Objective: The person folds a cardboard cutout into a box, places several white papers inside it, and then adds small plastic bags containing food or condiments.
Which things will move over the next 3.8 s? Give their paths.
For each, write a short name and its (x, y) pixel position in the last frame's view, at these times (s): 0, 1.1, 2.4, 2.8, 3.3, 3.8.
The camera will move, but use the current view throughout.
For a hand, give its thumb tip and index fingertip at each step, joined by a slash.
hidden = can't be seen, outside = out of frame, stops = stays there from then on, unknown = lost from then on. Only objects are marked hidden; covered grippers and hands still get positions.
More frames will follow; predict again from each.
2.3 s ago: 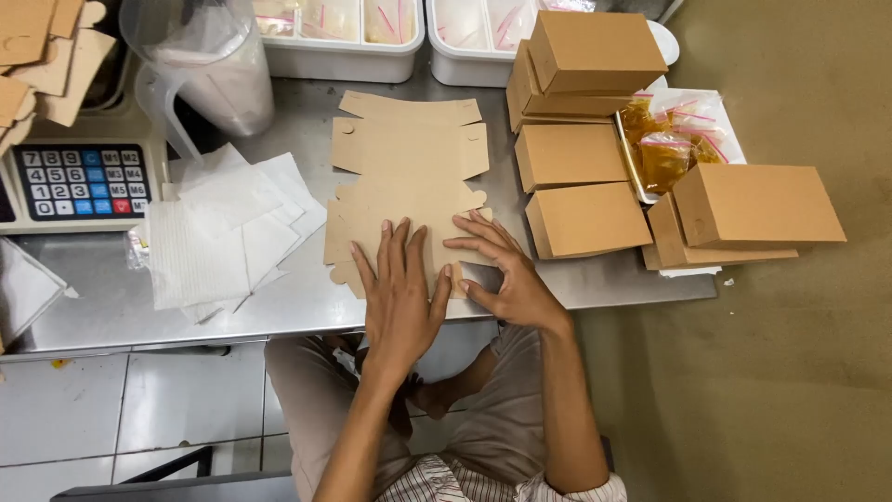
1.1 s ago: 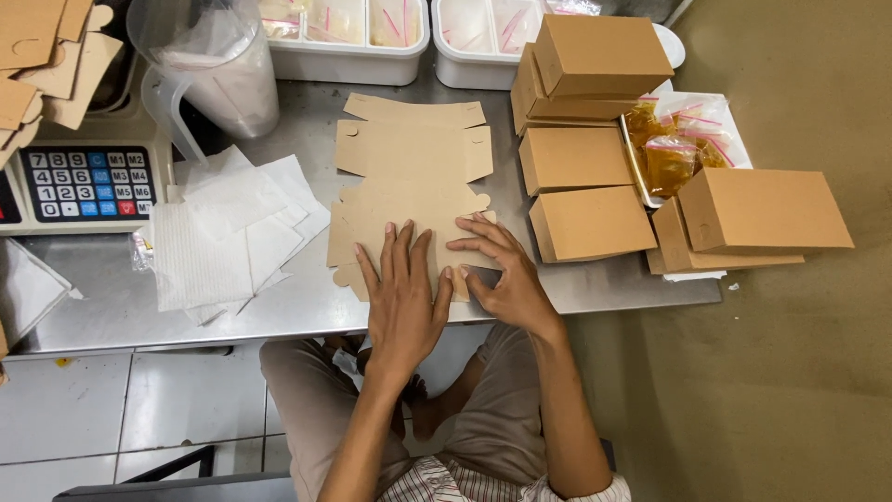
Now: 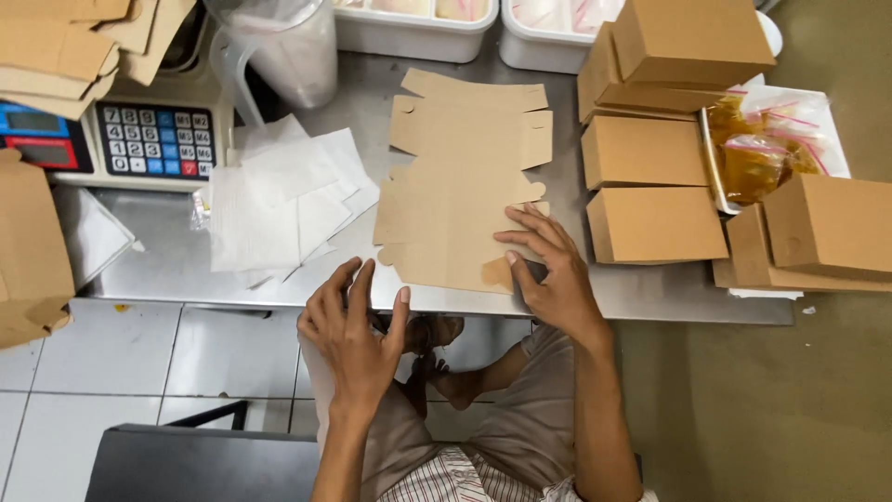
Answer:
left hand: (403, 291)/(373, 266) (458, 318)/(457, 292) (445, 284)/(447, 210) (448, 265)/(442, 204) (446, 281)/(454, 222) (446, 279)/(453, 221)
right hand: (510, 256)/(491, 238) (465, 281)/(495, 212) stops

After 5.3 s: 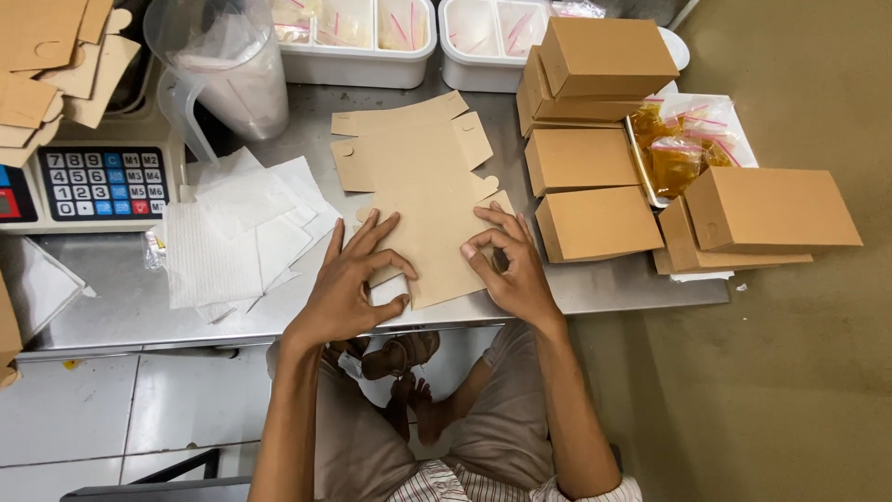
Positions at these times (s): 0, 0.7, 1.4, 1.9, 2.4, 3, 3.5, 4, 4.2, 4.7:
left hand: (406, 305)/(416, 279) (397, 256)/(386, 257) (418, 271)/(415, 263) (479, 286)/(480, 238) (483, 285)/(470, 248) (481, 284)/(468, 248) stops
right hand: (462, 251)/(463, 253) (513, 238)/(493, 205) (477, 245)/(484, 226) (485, 245)/(478, 219) (478, 249)/(479, 219) (472, 226)/(475, 214) (475, 242)/(468, 209) (474, 233)/(466, 203) stops

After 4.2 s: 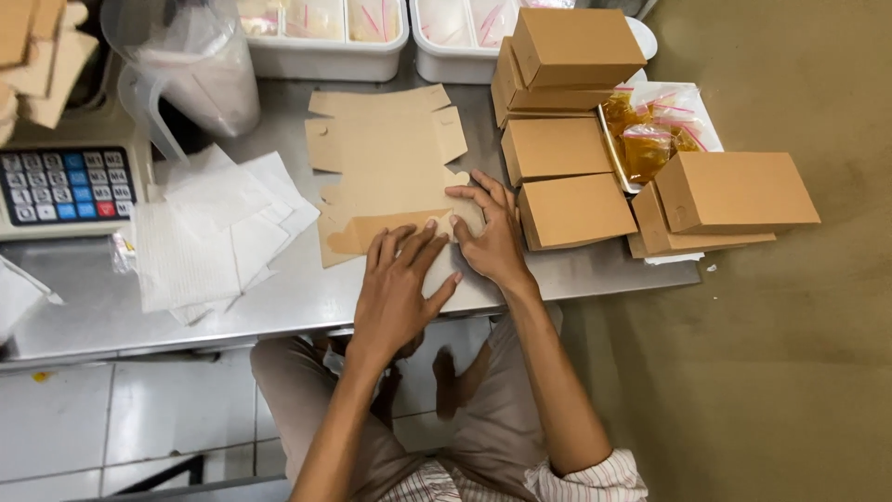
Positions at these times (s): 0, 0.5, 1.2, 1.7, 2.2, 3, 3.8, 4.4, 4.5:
left hand: (460, 274)/(446, 239) (457, 275)/(446, 237) (461, 274)/(448, 235) (460, 271)/(444, 234) (463, 270)/(447, 236) (460, 271)/(448, 240) (372, 261)/(352, 228) (385, 283)/(342, 220) (385, 286)/(337, 221)
right hand: (454, 221)/(447, 194) (455, 219)/(446, 196) (452, 241)/(442, 204) (451, 216)/(450, 193) (454, 219)/(449, 196) (455, 216)/(450, 200) (448, 228)/(445, 200) (456, 240)/(406, 215) (454, 240)/(404, 216)

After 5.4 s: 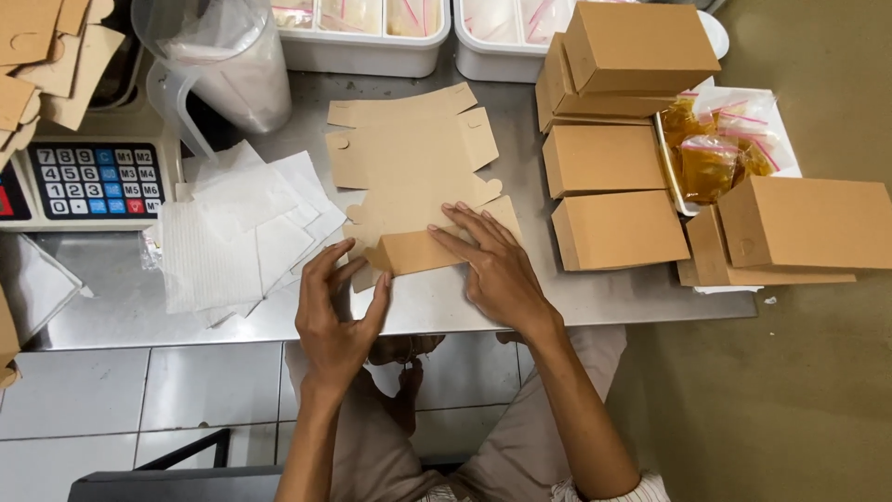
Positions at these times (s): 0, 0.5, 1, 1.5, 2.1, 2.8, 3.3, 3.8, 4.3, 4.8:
left hand: (385, 276)/(343, 244) (403, 295)/(381, 250) (421, 301)/(412, 275) (420, 307)/(410, 272) (382, 259)/(393, 228) (384, 253)/(383, 212) (383, 247)/(384, 208) (391, 271)/(391, 216) (389, 264)/(391, 214) (390, 257)/(393, 217)
right hand: (479, 260)/(428, 233) (483, 260)/(427, 227) (482, 259)/(423, 241) (475, 260)/(418, 257) stops

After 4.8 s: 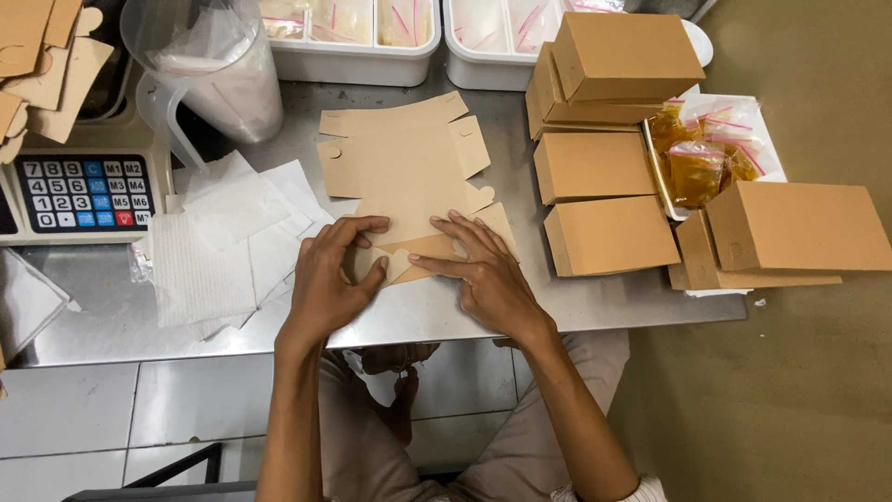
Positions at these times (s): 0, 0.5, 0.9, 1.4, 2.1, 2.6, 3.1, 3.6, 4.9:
left hand: (385, 267)/(387, 226) (388, 283)/(393, 232) (390, 288)/(393, 234) (384, 270)/(389, 233) (386, 272)/(389, 233) (389, 290)/(392, 232) (384, 278)/(392, 234) (383, 269)/(389, 232) (390, 286)/(395, 241)
right hand: (472, 271)/(413, 265) (472, 273)/(415, 266) (472, 273)/(413, 265) (474, 276)/(415, 264) (472, 273)/(414, 265) (470, 270)/(411, 263) (469, 270)/(412, 264) (472, 271)/(412, 264) (464, 257)/(466, 224)

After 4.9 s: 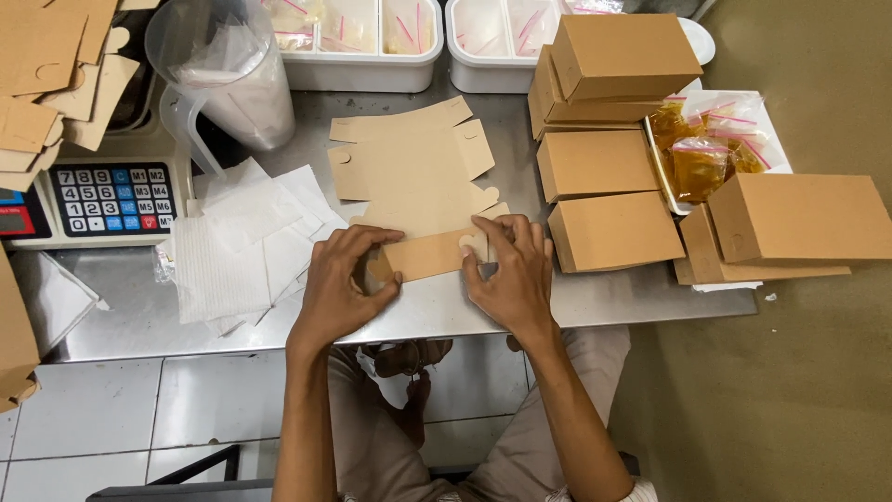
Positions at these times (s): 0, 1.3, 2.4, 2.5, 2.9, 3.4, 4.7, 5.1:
brown cardboard box cutout: (417, 198) (419, 201) (430, 202) (427, 201) (424, 213) (429, 253) (420, 246) (420, 246)
left hand: (398, 284)/(402, 240) (375, 274)/(393, 252) (421, 300)/(420, 278) (421, 299)/(417, 280) (441, 345)/(442, 283) (436, 330)/(446, 319) (448, 312)/(460, 304) (451, 320)/(465, 312)
right hand: (471, 255)/(472, 223) (498, 269)/(468, 236) (436, 289)/(427, 264) (433, 289)/(431, 281) (474, 290)/(472, 292) (495, 321)/(493, 324) (479, 336)/(494, 334) (469, 332)/(470, 294)

